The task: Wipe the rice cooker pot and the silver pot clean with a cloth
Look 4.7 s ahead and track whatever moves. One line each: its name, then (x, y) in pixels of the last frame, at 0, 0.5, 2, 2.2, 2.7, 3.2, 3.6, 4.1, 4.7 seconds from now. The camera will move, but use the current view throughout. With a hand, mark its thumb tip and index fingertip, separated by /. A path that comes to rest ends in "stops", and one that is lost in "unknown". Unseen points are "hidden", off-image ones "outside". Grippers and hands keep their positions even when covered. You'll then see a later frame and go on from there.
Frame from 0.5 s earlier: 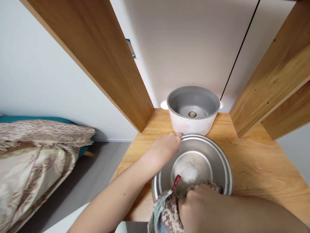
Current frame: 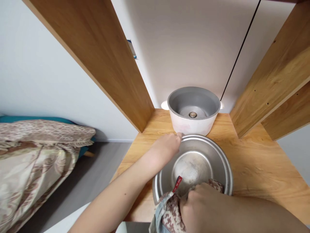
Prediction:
right hand: outside/(184, 224) outside/(183, 222) outside/(179, 221) outside/(178, 220) outside/(178, 222) outside/(178, 219) outside/(178, 215) outside/(179, 216) outside/(181, 221)

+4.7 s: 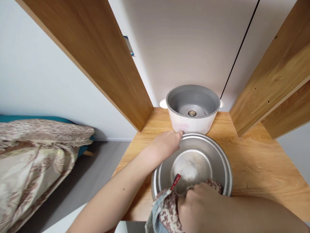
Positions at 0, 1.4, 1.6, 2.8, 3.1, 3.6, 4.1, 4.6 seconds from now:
right hand: outside/(181, 219) outside/(178, 223) outside/(182, 221) outside/(174, 217) outside/(175, 216) outside/(175, 216) outside/(176, 215) outside/(180, 214)

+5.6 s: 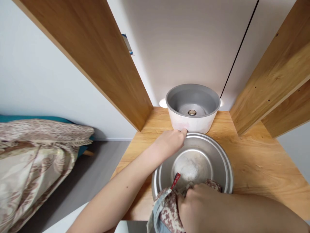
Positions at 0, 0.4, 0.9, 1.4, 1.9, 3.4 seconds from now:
left hand: (178, 141)/(181, 138) (178, 141)/(181, 138) (178, 140)/(181, 138) (179, 142)/(181, 138) (171, 142)/(177, 140) (172, 142)/(179, 139)

